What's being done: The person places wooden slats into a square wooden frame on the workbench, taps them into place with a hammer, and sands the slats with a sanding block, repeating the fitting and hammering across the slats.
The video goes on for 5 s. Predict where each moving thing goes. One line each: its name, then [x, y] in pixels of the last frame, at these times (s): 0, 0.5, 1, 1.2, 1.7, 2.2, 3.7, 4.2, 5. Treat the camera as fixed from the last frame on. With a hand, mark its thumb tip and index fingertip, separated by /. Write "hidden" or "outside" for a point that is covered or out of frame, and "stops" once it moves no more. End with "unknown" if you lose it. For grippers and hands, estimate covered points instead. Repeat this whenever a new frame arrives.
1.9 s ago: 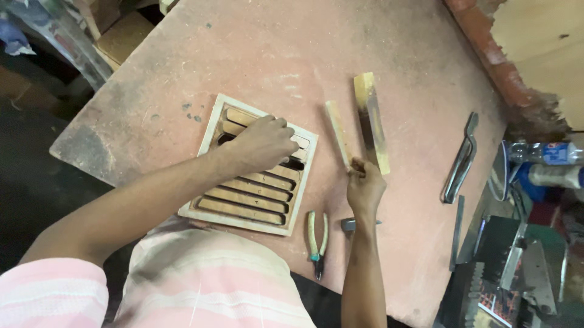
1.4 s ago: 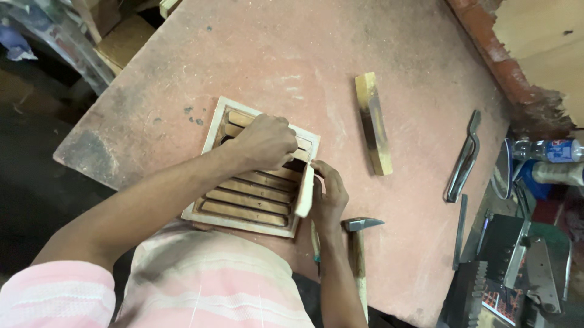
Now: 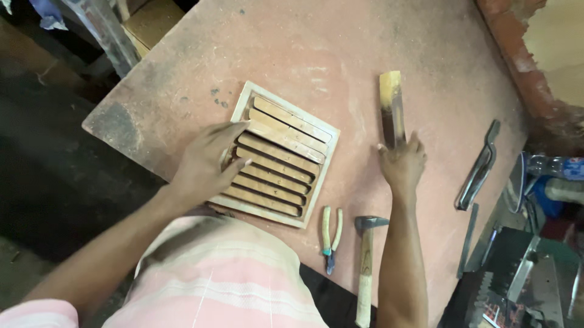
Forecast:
square wooden frame with slots: [274, 155] [273, 156] [277, 155] [284, 148] [280, 146] [286, 142] [293, 141] [292, 143] [278, 134]
dark-stained wooden block: [393, 118] [334, 127] [302, 91] [441, 113] [369, 100] [523, 182] [400, 82] [485, 173] [404, 156]
thin wooden slat: [285, 140] [295, 133] [295, 133] [295, 133] [295, 133] [295, 133] [295, 133] [295, 133] [287, 119]
left hand: [248, 159]/[247, 123] [241, 207]/[253, 177] [243, 203]/[256, 171] [251, 199]/[263, 165] [248, 195]/[238, 158] [245, 192]/[234, 163] [258, 204]/[265, 174] [262, 201]/[273, 174] [258, 197]/[266, 169]
right hand: [379, 146]/[408, 136] [358, 158]/[368, 118] [325, 141]/[331, 84] [353, 151]/[367, 127] [352, 99]/[363, 80] outside [374, 73]/[388, 57] [507, 172]/[488, 140] [318, 240]/[343, 221]

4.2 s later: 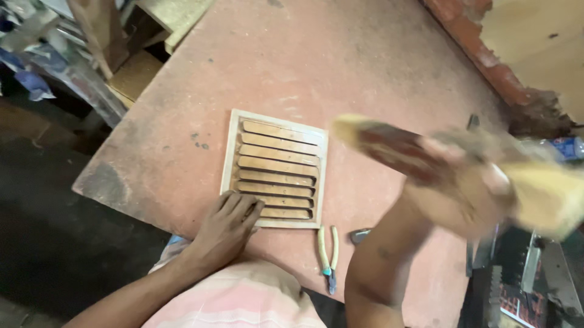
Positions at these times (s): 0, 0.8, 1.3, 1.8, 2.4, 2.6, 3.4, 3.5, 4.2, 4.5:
square wooden frame with slots: [275, 169] [261, 163] [249, 162] [255, 164] stops
dark-stained wooden block: [456, 173] [385, 164] stops
thin wooden slat: [278, 155] [265, 149] [247, 148] stops
wooden-handled hammer: [358, 239] [358, 239] [384, 257] [348, 212] [277, 204] [339, 226] [320, 183] [326, 185] [273, 203] [351, 248]
left hand: [254, 230]/[260, 203] [250, 227]/[253, 198] [251, 227]/[248, 199] [236, 226]/[232, 206] [225, 220]/[221, 204] stops
right hand: [472, 170]/[449, 143] [316, 259]/[338, 236] [370, 278]/[389, 284] [319, 240]/[325, 230] [288, 237]/[292, 239] [313, 245]/[308, 245] [316, 206]/[315, 211] [319, 205]/[317, 209] [281, 230]/[285, 230] [289, 237]/[292, 229]

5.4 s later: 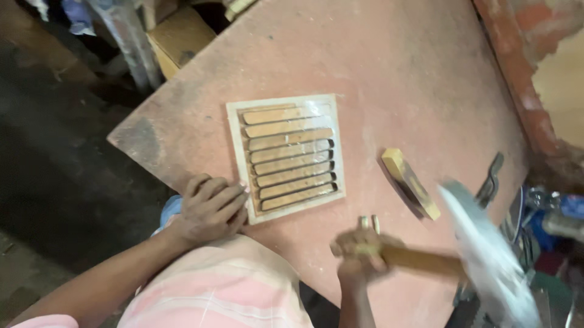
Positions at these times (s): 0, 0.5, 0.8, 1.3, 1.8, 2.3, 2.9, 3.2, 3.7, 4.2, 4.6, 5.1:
wooden-handled hammer: [424, 261] [347, 179] [353, 181] [323, 199] [328, 199] [381, 215] [391, 206] [362, 175] [340, 174] [304, 168] [293, 160] [333, 160]
right hand: [324, 234]/[325, 225] [335, 204]/[332, 211] [338, 206]/[335, 208] [309, 216]/[314, 216] [314, 226]/[311, 226] [333, 217]/[325, 217] [339, 207]/[339, 205] [348, 191]/[343, 195] [324, 195]/[326, 199] [296, 203]/[300, 206] [290, 196]/[298, 188] [323, 199]/[323, 200]

